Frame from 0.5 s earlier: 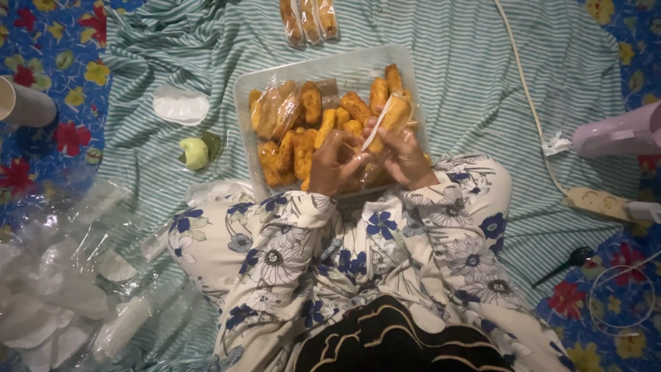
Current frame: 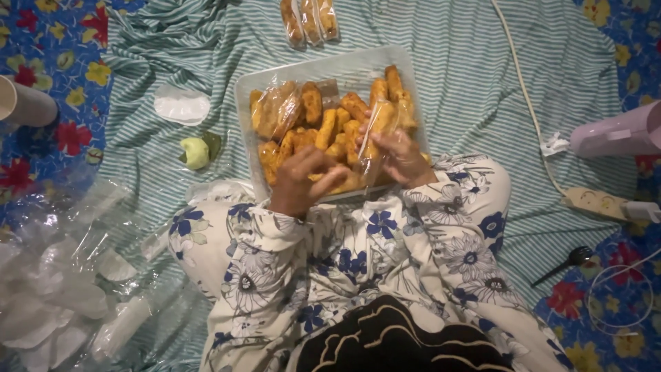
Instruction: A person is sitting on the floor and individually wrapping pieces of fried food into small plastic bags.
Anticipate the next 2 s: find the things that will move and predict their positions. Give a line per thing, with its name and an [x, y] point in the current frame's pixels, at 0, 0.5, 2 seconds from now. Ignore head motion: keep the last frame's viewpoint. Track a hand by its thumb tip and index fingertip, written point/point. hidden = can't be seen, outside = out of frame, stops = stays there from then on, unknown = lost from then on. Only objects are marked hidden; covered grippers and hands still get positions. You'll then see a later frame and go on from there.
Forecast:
fried snack in clear plastic bag: [378, 130] [358, 150] [341, 157]
left hand: [342, 171]/[331, 168] [329, 145]/[329, 140] [316, 136]/[318, 136]
right hand: [370, 125]/[374, 136] [341, 163]/[360, 159] [359, 146]/[349, 139]

